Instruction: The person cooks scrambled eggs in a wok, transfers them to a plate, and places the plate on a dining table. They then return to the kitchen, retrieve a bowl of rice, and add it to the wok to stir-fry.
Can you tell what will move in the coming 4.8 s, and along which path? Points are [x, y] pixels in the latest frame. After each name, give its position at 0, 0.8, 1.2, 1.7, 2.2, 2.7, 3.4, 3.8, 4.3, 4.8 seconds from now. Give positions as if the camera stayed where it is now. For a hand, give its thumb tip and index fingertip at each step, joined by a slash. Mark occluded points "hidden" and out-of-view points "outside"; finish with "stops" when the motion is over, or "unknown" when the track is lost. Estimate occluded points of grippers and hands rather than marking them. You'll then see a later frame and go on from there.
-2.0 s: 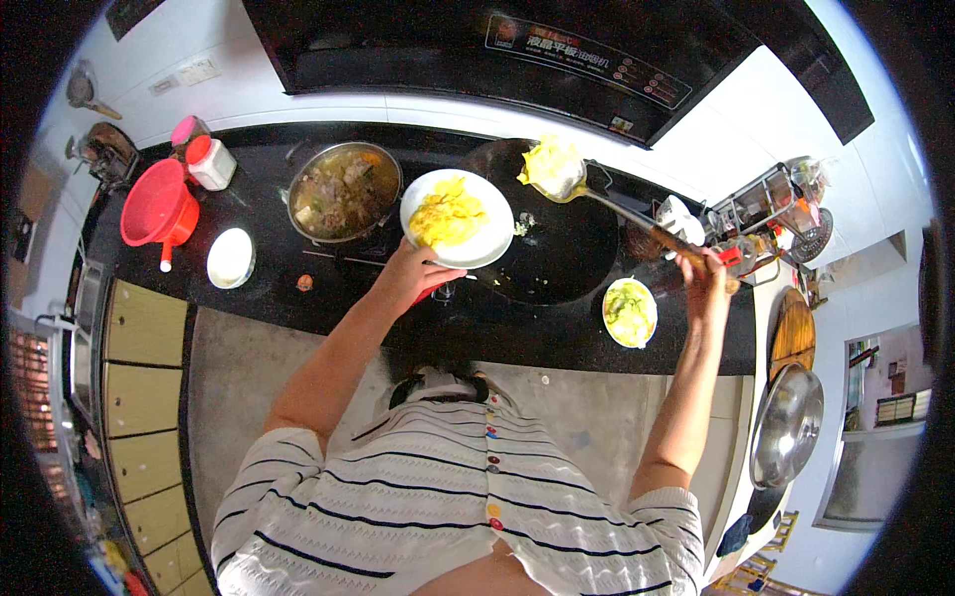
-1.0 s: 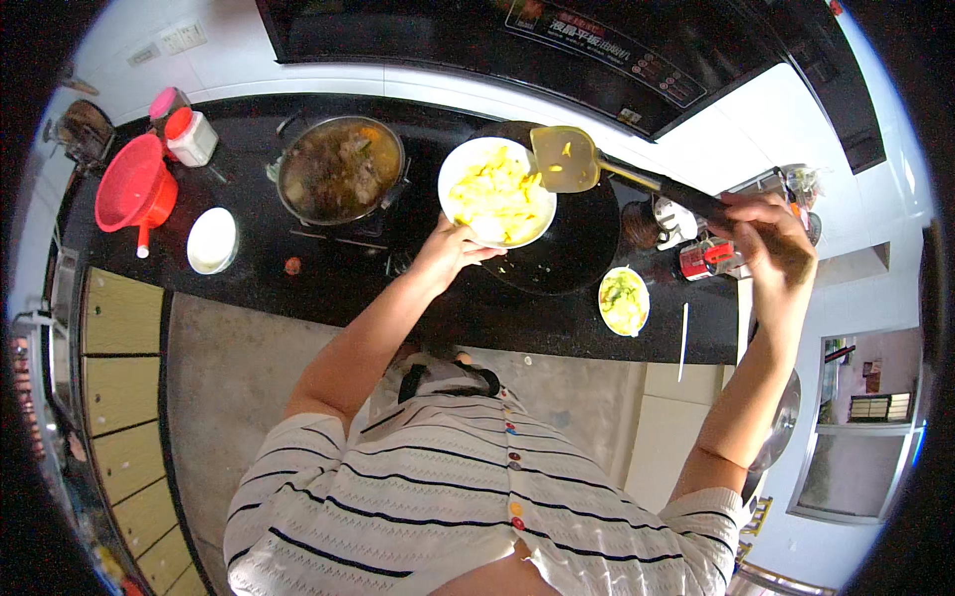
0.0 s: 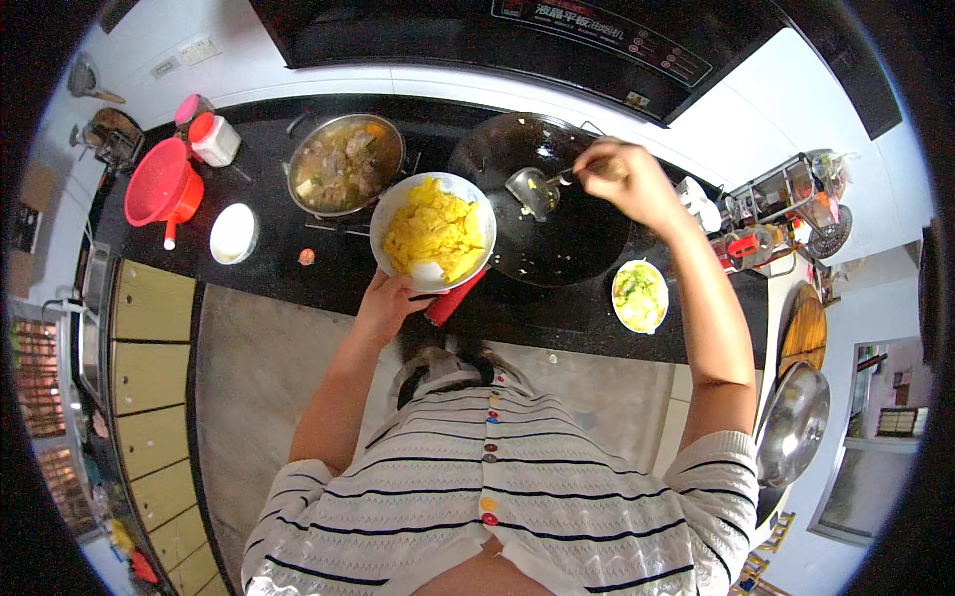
white plate of scrambled eggs: [433, 232] [410, 233] [415, 229] [433, 211] [468, 175] [488, 173] [463, 220] [397, 265] [218, 387] [219, 540]
metal spatula with wooden handle: [567, 176] [618, 179] [573, 197] [592, 182] [543, 224] [598, 225] [595, 245] [566, 249] [491, 303] hidden
left hand: [407, 272]/[403, 247] [390, 278]/[388, 249] [390, 266]/[389, 244] [414, 247]/[414, 216] [453, 211]/[453, 185] [468, 205]/[474, 185] [445, 260]/[438, 232] [385, 321]/[377, 282] [232, 431]/[219, 401] [240, 553]/[238, 549]
right hand: [587, 181]/[585, 170] [664, 142]/[660, 147] [644, 197]/[635, 197] [680, 227]/[672, 220] [602, 339]/[597, 328] [640, 318]/[644, 315] [648, 275]/[641, 270] [612, 290]/[608, 284] [338, 345]/[327, 357] [191, 493]/[190, 479]

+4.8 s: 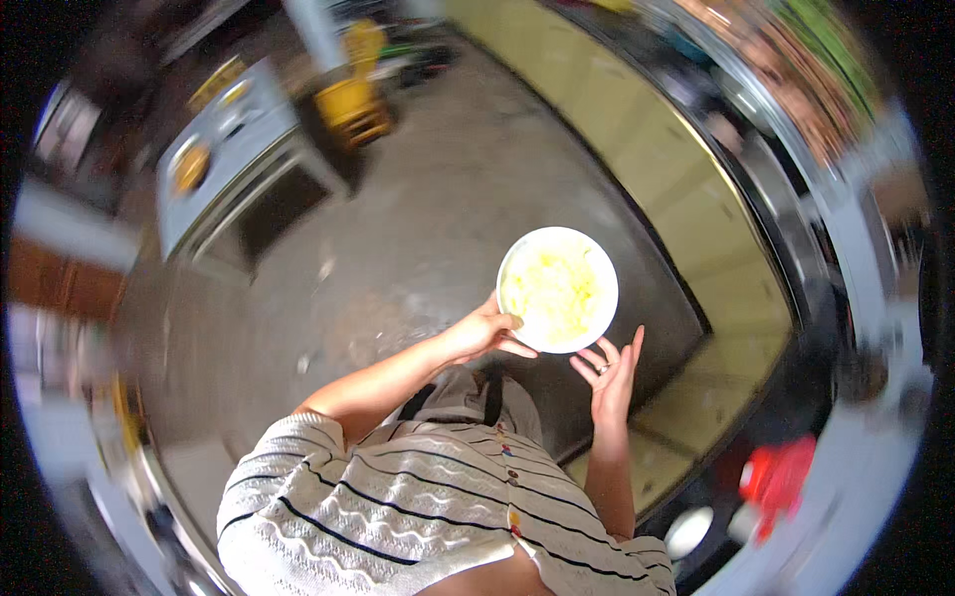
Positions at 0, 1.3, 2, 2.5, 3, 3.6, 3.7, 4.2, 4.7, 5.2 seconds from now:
white plate of scrambled eggs: [557, 289] [215, 158] [233, 163] [231, 153] [213, 131] [202, 126] [203, 129] [207, 130] [214, 136] [218, 132]
gray metal water scoop: hidden [222, 120] [246, 129] [241, 122] [245, 125] [247, 119] [249, 104] [251, 84] [273, 52] [230, 91]
left hand: [520, 324]/[523, 286] [228, 183]/[228, 185] [248, 191]/[246, 194] [246, 179]/[246, 185] [227, 157]/[226, 165] [217, 150]/[215, 161] [218, 151]/[217, 163] [222, 144]/[219, 149] [230, 151]/[226, 158] [233, 149]/[238, 155]
right hand: [627, 346]/[635, 329] [251, 153]/[251, 143] [278, 137]/[281, 128] [269, 128]/[275, 125] [275, 133]/[279, 128] [277, 123]/[281, 122] [278, 114]/[279, 115] [277, 103]/[279, 104] [287, 73]/[287, 78] [256, 97]/[263, 100]

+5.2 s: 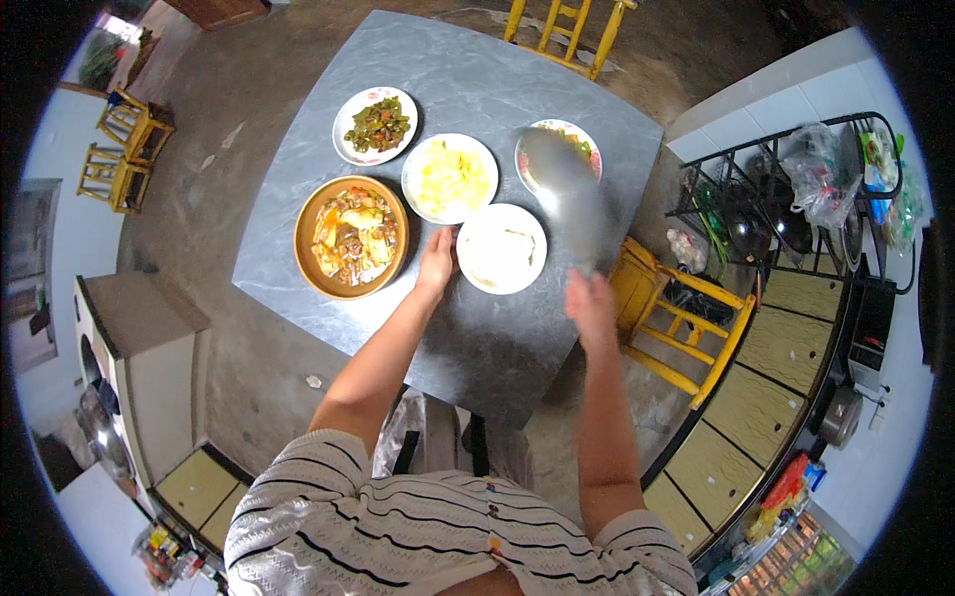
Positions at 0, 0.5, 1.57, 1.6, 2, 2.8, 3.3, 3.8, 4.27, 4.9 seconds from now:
gray metal water scoop: [567, 194] [547, 180] [353, 584] [345, 589] outside outside outside outside outside outside
white rice bowl: [501, 249] [498, 247] [437, 581] [441, 587] outside outside outside outside outside outside
left hand: [452, 230]/[451, 231] [493, 278]/[492, 255] [463, 570]/[437, 556] [466, 575]/[443, 562] outside outside outside outside outside outside
right hand: [574, 270]/[571, 286] [545, 252]/[541, 272] [396, 550]/[402, 545] [389, 554]/[394, 549] [361, 582]/[369, 583] outside outside outside outside outside

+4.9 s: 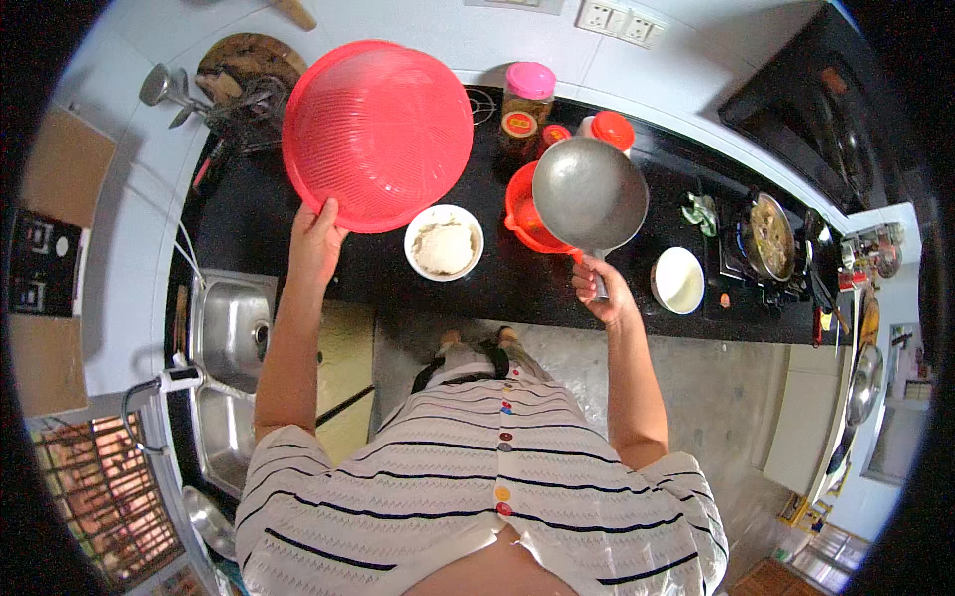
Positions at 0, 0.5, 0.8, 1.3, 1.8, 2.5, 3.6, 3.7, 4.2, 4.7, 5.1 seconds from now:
gray metal water scoop: [589, 197] [566, 195] stops
red plastic colander: [378, 136] [425, 225] [441, 235] [443, 236] [448, 246] stops
left hand: [332, 198]/[336, 176] [382, 265]/[392, 252] [404, 269]/[410, 264] [398, 271]/[383, 249] [369, 273]/[348, 264] [712, 335]/[728, 327] [707, 393]/[708, 380] [711, 403]/[710, 391] [734, 380]/[742, 367] [713, 396]/[715, 381] [719, 389]/[717, 376]
right hand: [587, 253]/[596, 270] [588, 235]/[561, 244] [606, 288]/[550, 285] [474, 261]/[456, 267] [513, 322]/[500, 311] [734, 413]/[730, 410] [757, 278]/[754, 276] [750, 279]/[752, 277] [758, 294]/[763, 286] [767, 296]/[774, 288] [775, 296]/[780, 285]

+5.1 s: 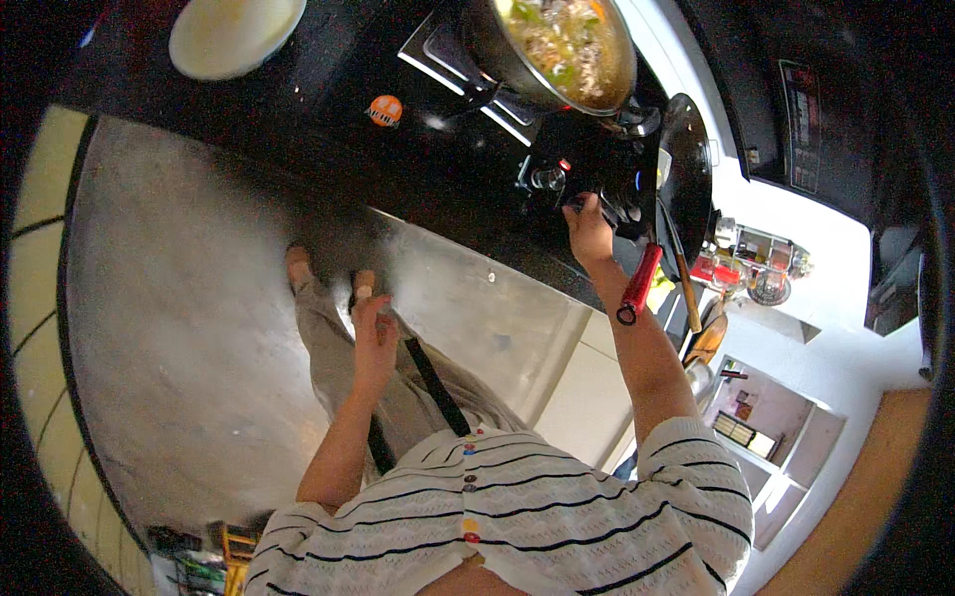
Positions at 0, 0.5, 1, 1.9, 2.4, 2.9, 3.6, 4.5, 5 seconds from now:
left hand: [390, 323]/[389, 298] [386, 324]/[382, 301] [382, 325]/[377, 301] [368, 323]/[364, 304] [266, 312]/[253, 285] [54, 172]/[48, 151] unknown
right hand: [566, 208]/[583, 197] [572, 210]/[588, 198] [570, 207]/[588, 202] [540, 184]/[556, 156] [530, 183]/[540, 161] [405, 229]/[415, 257] [95, 55]/[118, 39] unknown

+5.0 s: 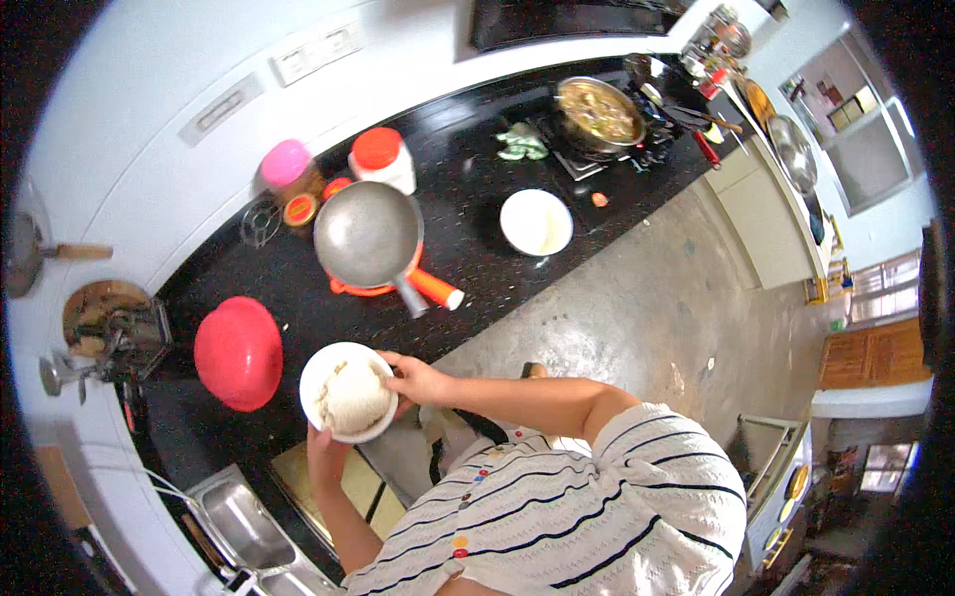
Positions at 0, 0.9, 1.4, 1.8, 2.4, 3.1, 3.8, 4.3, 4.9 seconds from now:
metal spatula with wooden handle: [683, 113] [683, 113] [696, 115] [699, 108] [727, 91] [746, 85] [745, 83] [736, 91] [726, 96]
white rice bowl: [349, 392] [703, 175] [684, 108] [686, 98] [663, 95] [670, 84] [672, 84] [660, 83] [658, 77]
left hand: [321, 424]/[325, 393] [691, 167]/[684, 164] [683, 112]/[664, 106] [692, 108]/[666, 96] [668, 98]/[640, 94] [677, 90]/[649, 84] [680, 90]/[650, 83] [670, 92]/[640, 85] [669, 85]/[637, 82]
right hand: [380, 381]/[367, 354] [738, 193]/[727, 180] [709, 128]/[710, 123] [709, 116]/[707, 118] [749, 122]/[746, 108] [766, 108]/[761, 96] [766, 111]/[761, 97] [756, 124]/[751, 110] [745, 121]/[739, 111]

